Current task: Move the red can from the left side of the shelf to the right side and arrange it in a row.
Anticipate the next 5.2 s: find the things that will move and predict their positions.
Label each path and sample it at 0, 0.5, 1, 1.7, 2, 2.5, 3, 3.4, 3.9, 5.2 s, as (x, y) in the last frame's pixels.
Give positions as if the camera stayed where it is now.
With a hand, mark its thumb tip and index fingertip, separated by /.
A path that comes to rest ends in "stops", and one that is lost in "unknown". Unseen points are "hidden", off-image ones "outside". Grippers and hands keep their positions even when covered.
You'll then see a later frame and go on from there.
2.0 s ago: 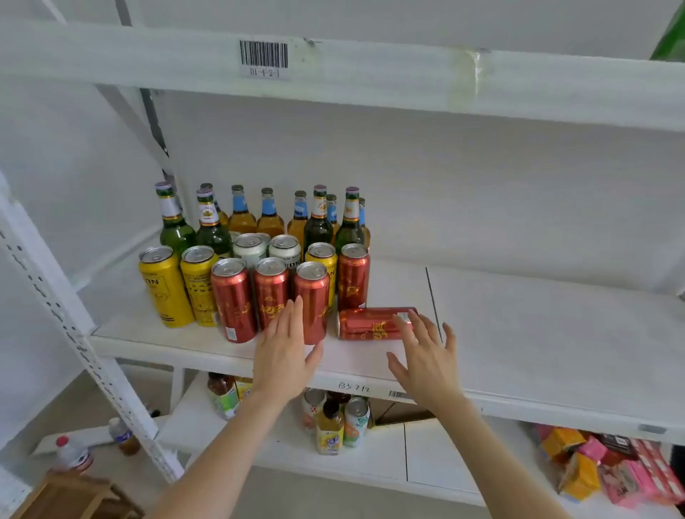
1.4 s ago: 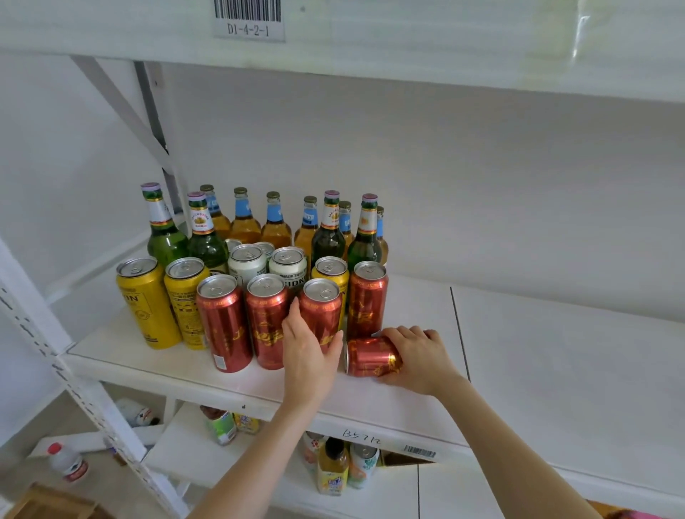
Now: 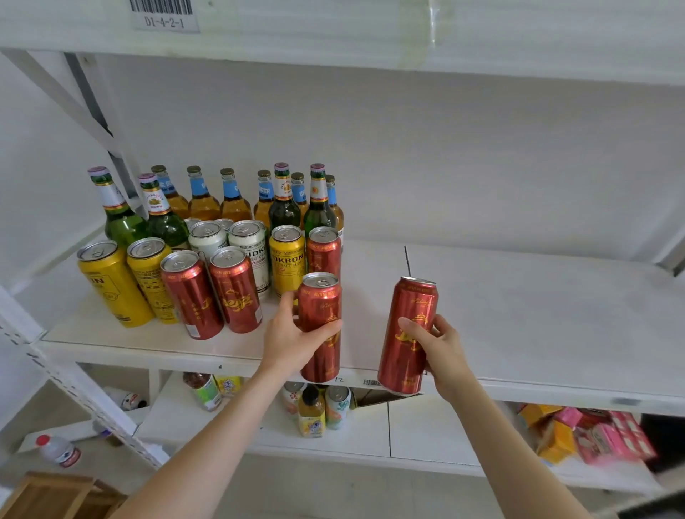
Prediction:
red can: (320, 327) (412, 364) (532, 373) (666, 334) outside outside outside (673, 267) (671, 268) outside
red can: (408, 336) (503, 369) (627, 386) outside outside outside outside outside (677, 254) (672, 248)
left hand: (343, 321)/(313, 293) (440, 353)/(394, 317) (563, 366)/(509, 328) outside/(640, 298) outside outside outside/(676, 262) outside/(662, 247) outside/(658, 250) outside
right hand: (398, 323)/(406, 317) (491, 356)/(495, 347) (622, 373)/(609, 360) outside outside outside outside outside (674, 252)/outside outside

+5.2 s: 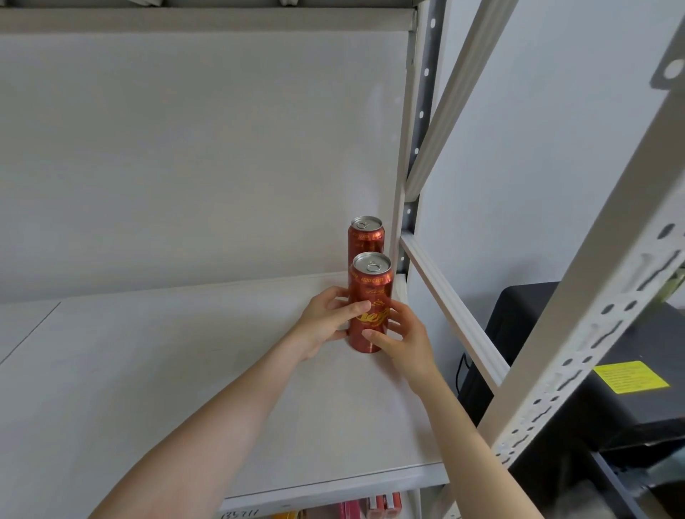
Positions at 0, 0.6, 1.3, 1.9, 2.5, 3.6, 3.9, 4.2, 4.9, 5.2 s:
red can: (369, 303) (376, 289) (373, 282) stops
left hand: (369, 303)/(360, 296) (377, 287)/(364, 288) (374, 280)/(360, 283) (315, 313)/(307, 295) (269, 408)/(264, 356) outside outside outside outside outside
right hand: (363, 329)/(380, 299) (371, 313)/(388, 286) (368, 304)/(384, 280) (378, 330)/(402, 300) (345, 420)/(369, 363) outside outside outside outside outside

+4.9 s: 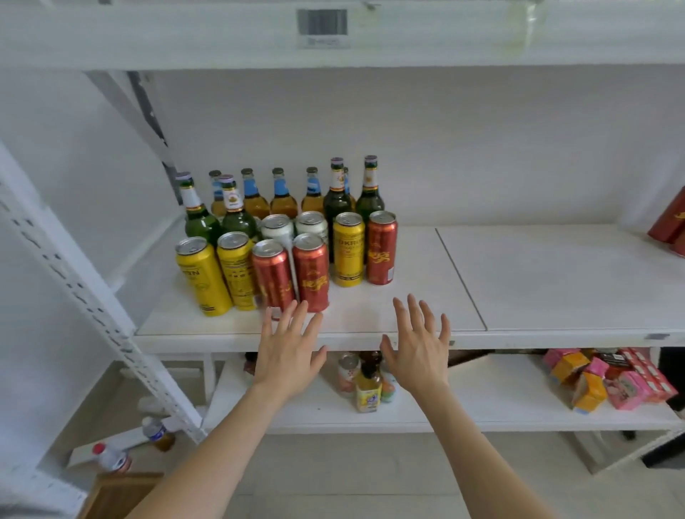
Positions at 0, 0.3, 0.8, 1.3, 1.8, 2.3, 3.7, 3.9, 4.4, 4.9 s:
red can: (274, 278) (274, 278) (280, 281) (277, 289) (262, 307) (264, 336) (541, 345) (586, 332) outside outside
red can: (311, 273) (311, 273) (313, 272) (314, 273) (320, 292) (344, 343) (636, 362) (683, 349) outside outside
left hand: (325, 345)/(316, 314) (272, 332)/(263, 303) (292, 309)/(274, 292) (298, 316)/(274, 286) (282, 338)/(266, 307) (284, 372)/(271, 338) (578, 389)/(532, 344) (625, 372)/(575, 328) outside outside
right hand: (382, 336)/(399, 301) (329, 313)/(347, 282) (302, 275)/(318, 254) (300, 276)/(313, 251) (308, 276)/(323, 263) (333, 319)/(347, 309) (620, 332)/(616, 321) (666, 321)/(657, 312) outside outside

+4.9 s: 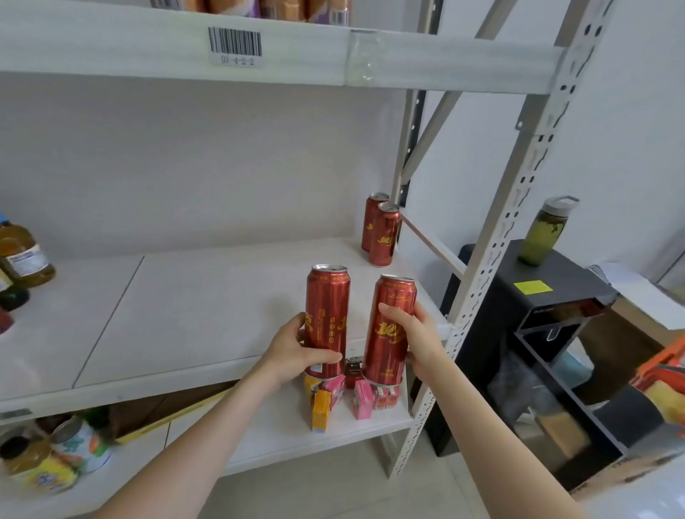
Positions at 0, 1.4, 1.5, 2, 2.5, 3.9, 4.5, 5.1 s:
red can: (326, 321) (360, 268) (360, 269) (361, 269) (392, 275) (406, 263) stops
red can: (390, 330) (395, 249) stops
left hand: (342, 358)/(328, 322) (375, 294)/(357, 269) (375, 295)/(358, 269) (370, 294)/(351, 275) (397, 302)/(375, 284) (405, 294)/(391, 275) (332, 317)/(322, 296) (251, 379)/(243, 346)
right hand: (378, 307)/(388, 298) (385, 244)/(397, 231) (384, 243)/(397, 230) (405, 259)/(415, 254) (396, 270)/(395, 253) (408, 255)/(411, 245) (394, 305)/(411, 285) (317, 363)/(328, 322)

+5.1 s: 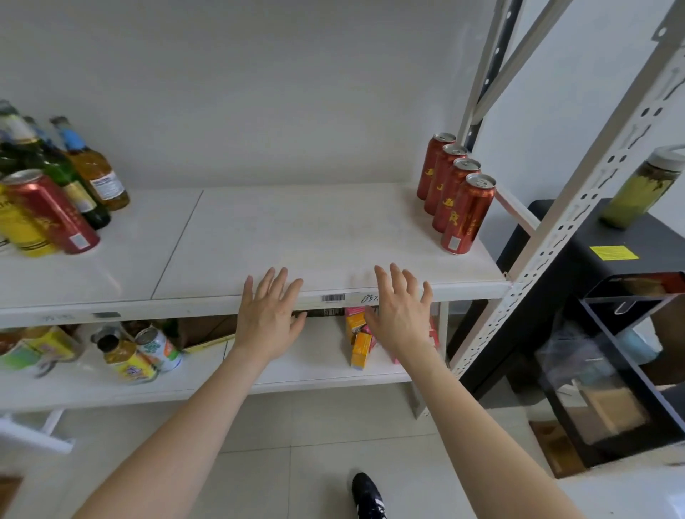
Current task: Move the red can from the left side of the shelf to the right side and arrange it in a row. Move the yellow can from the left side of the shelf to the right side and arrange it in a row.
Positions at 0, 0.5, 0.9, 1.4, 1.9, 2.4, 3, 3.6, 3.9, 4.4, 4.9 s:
left hand: (303, 312)/(296, 281) (216, 299)/(212, 267) (102, 308)/(101, 275) outside outside outside outside outside outside outside outside
right hand: (366, 305)/(380, 266) (278, 297)/(293, 260) (166, 301)/(186, 262) (20, 302)/(53, 263) outside outside outside outside outside outside outside

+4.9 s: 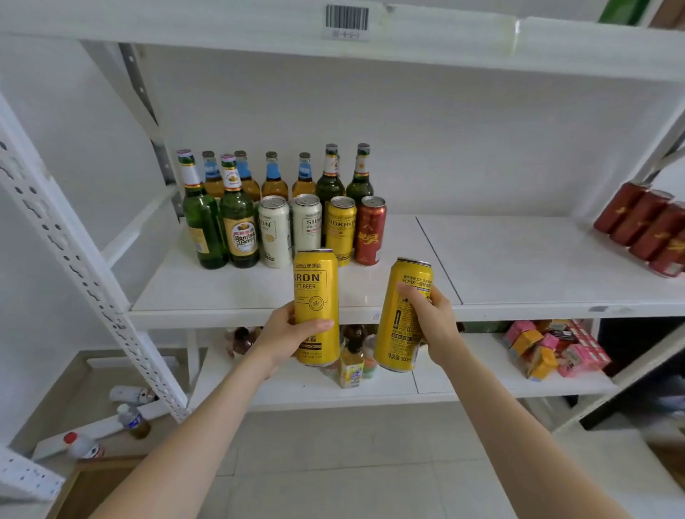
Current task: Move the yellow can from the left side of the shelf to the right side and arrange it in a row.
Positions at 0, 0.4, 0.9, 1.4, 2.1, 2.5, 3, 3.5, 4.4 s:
yellow can: (316, 307) (397, 301) (486, 278) (621, 287) (635, 247) (607, 229) (591, 222) (587, 223) (582, 229)
yellow can: (404, 315) (466, 317) (543, 297) (674, 298) (674, 251) (638, 227) (616, 208) (600, 207) (611, 201)
left hand: (333, 320)/(324, 304) (414, 313)/(397, 300) (503, 290)/(482, 278) (642, 299)/(605, 286) (650, 258)/(620, 249) (621, 241)/(595, 232) (602, 237)/(580, 225) (598, 239)/(578, 225) (582, 256)/(565, 241)
right hand: (399, 283)/(401, 284) (461, 289)/(460, 289) (542, 270)/(539, 272) (668, 270)/(660, 272) (668, 233)/(665, 233) (631, 214)/(629, 212) (609, 197)/(612, 194) (592, 200)/(594, 194) (609, 222)/(605, 214)

